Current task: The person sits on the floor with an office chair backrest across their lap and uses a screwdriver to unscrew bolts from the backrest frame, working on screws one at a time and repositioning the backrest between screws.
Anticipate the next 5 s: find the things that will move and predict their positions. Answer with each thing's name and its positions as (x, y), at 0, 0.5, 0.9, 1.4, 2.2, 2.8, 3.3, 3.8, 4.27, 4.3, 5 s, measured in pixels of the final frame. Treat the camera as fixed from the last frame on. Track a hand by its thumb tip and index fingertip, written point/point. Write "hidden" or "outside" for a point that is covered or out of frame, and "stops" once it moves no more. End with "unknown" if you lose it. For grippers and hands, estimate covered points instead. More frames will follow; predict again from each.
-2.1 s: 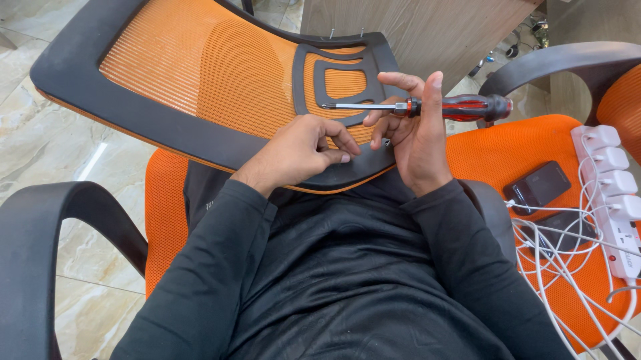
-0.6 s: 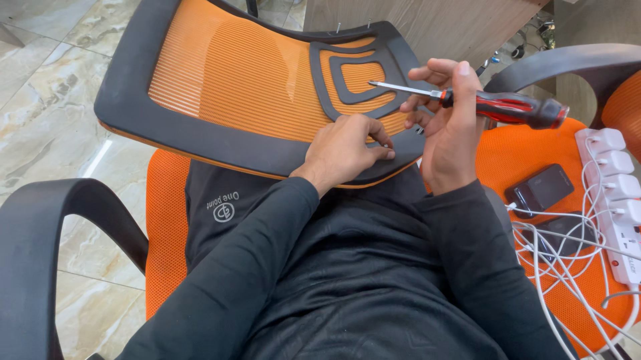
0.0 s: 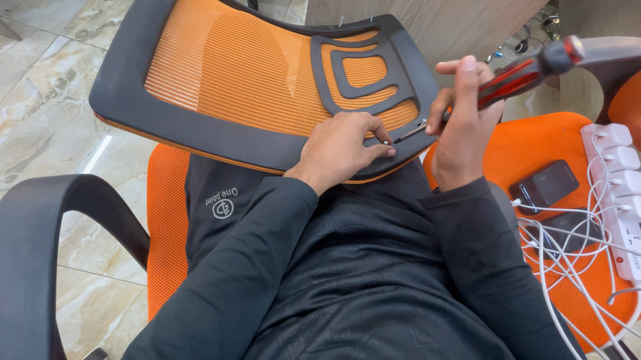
red and black screwdriver: (491, 90) (479, 85) (485, 85) (476, 89) (461, 69) stops
left hand: (394, 153)/(383, 145) (395, 150)/(383, 146) (392, 152)/(381, 144) (387, 146)/(383, 139) (386, 145)/(393, 131) (385, 145)/(388, 132) (386, 145)/(389, 135) (387, 146)/(389, 131) (387, 142)/(391, 128) stops
right hand: (472, 59)/(444, 72) (454, 69)/(424, 85) (468, 67)/(432, 77) (443, 71)/(419, 78) (432, 71)/(407, 71) (436, 69)/(415, 57) (434, 72)/(410, 61) (433, 71)/(410, 64) (439, 70)/(417, 54) (441, 69)/(419, 52) (446, 63)/(419, 54)

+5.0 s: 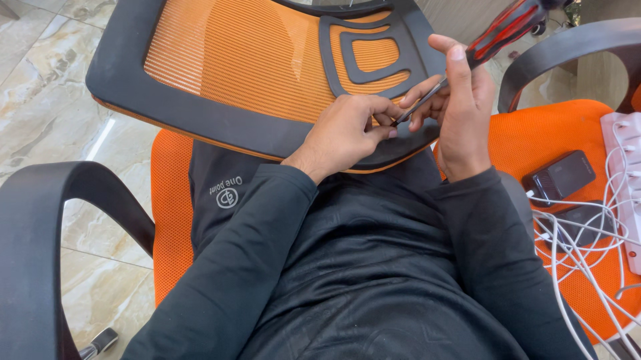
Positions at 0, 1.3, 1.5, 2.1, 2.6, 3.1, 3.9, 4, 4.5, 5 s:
red and black screwdriver: (474, 54) (480, 61) (485, 64) (481, 58) (474, 60) (469, 58) (482, 71) (482, 62) (485, 57) (480, 53)
left hand: (395, 133)/(405, 116) (394, 134)/(403, 117) (393, 133)/(404, 117) (392, 134)/(406, 120) (391, 137)/(396, 124) (393, 140)/(393, 127) (388, 137)/(397, 129) (388, 137)/(397, 125) (392, 135)/(402, 121) (396, 139)/(396, 121)
right hand: (462, 49)/(433, 40) (459, 54)/(432, 44) (450, 57)/(426, 49) (446, 59)/(458, 23) (434, 70)/(426, 39) (437, 66)/(428, 36) (433, 63)/(441, 37) (442, 62)/(442, 34) (459, 56)/(445, 31) (450, 61)/(429, 43)

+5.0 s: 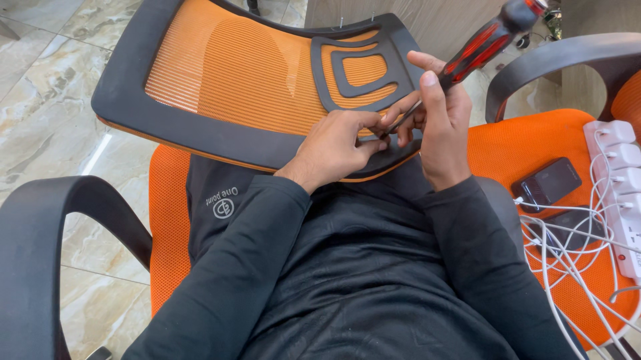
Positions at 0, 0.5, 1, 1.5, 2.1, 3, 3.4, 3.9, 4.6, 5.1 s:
red and black screwdriver: (460, 66) (502, 74) (490, 69) (491, 62) (507, 60) (512, 60) (509, 60) (506, 56) (496, 55) (456, 44)
left hand: (384, 148)/(385, 131) (388, 146)/(390, 134) (407, 141)/(393, 121) (400, 137)/(394, 129) (405, 140)/(389, 119) (422, 129)/(411, 123) (426, 131)/(405, 129) (425, 133)/(406, 128) (423, 130)/(407, 127) (418, 128)/(408, 125)
right hand: (432, 73)/(413, 56) (497, 61)/(461, 58) (475, 64)/(450, 64) (479, 56)/(451, 56) (493, 53)/(467, 52) (506, 52)/(474, 54) (499, 53)/(470, 54) (487, 54)/(468, 48) (483, 50)/(479, 29) (462, 60)/(478, 23)

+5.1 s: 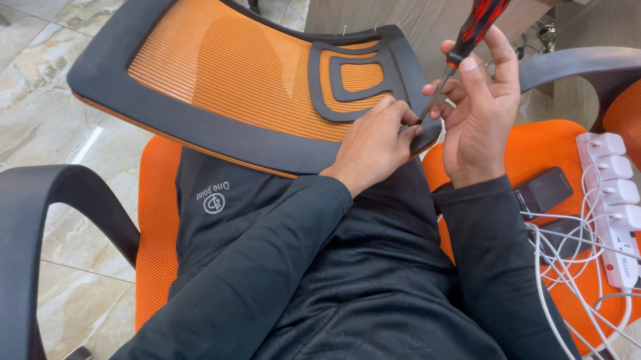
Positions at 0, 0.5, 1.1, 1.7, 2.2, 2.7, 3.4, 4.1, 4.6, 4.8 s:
red and black screwdriver: (463, 48) (475, 51) (476, 54) (476, 52) (475, 48) (470, 50) (475, 53) (468, 50) stops
right hand: (468, 64)/(486, 28) (484, 63)/(499, 32) (487, 62)/(501, 31) (473, 62)/(499, 31) (471, 59)/(494, 31) (479, 61)/(497, 34) (471, 62)/(506, 31) (463, 66)/(498, 28) (463, 66)/(494, 32) (461, 68)/(490, 34)

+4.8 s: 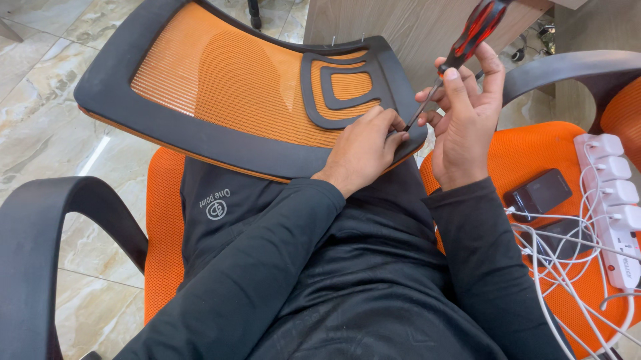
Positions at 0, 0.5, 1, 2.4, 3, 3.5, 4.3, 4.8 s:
orange mesh chair backrest with black frame: (250, 91) (249, 89) (253, 89) (250, 87) (247, 85) (239, 82) (236, 88) (264, 93)
red and black screwdriver: (457, 58) (460, 60) (459, 56) (465, 57) (462, 60) (509, 66) (425, 80) (407, 80)
left hand: (409, 137)/(399, 129) (407, 137)/(398, 131) (410, 134)/(396, 125) (409, 134)/(398, 124) (406, 132)/(395, 124) (393, 146)/(381, 139) (420, 175)/(373, 151) (381, 223)/(349, 189)
right hand: (452, 72)/(479, 39) (466, 70)/(474, 47) (465, 72)/(477, 40) (468, 68)/(477, 42) (457, 67)/(479, 40) (522, 67)/(529, 52) (431, 85)/(424, 68) (415, 98)/(410, 82)

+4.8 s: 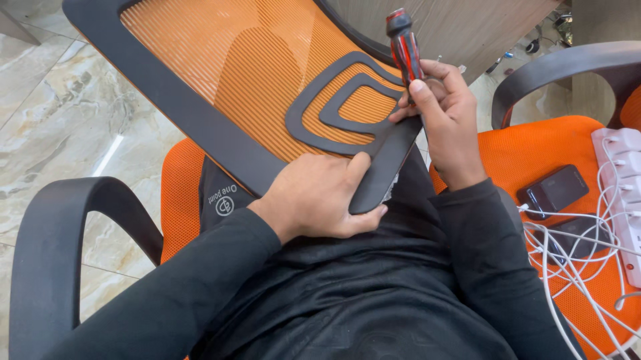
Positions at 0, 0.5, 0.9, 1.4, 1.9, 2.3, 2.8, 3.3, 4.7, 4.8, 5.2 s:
orange mesh chair backrest with black frame: (262, 82) (266, 79) (263, 81) (265, 76) (269, 89) (297, 105) (310, 99) (314, 91) (317, 85) stops
red and black screwdriver: (409, 65) (370, 92) (353, 97) (405, 79) (381, 121) (395, 151) (383, 140) (374, 131) (559, 102) stops
left hand: (382, 212)/(350, 179) (342, 238)/(315, 198) (314, 239)/(297, 194) (368, 216)/(336, 178) (326, 251)/(300, 219) (299, 264)/(289, 226) (264, 224)/(257, 190) (304, 148)/(269, 139) (440, 170)/(444, 158) (441, 171)/(445, 159) (448, 208)/(443, 163)
right hand: (417, 84)/(412, 67) (382, 109)/(375, 96) (369, 119)/(362, 102) (411, 92)/(411, 82) (385, 138)/(396, 120) (398, 170)/(411, 150) (388, 161)/(397, 143) (382, 155)/(389, 136) (545, 108)/(588, 89) stops

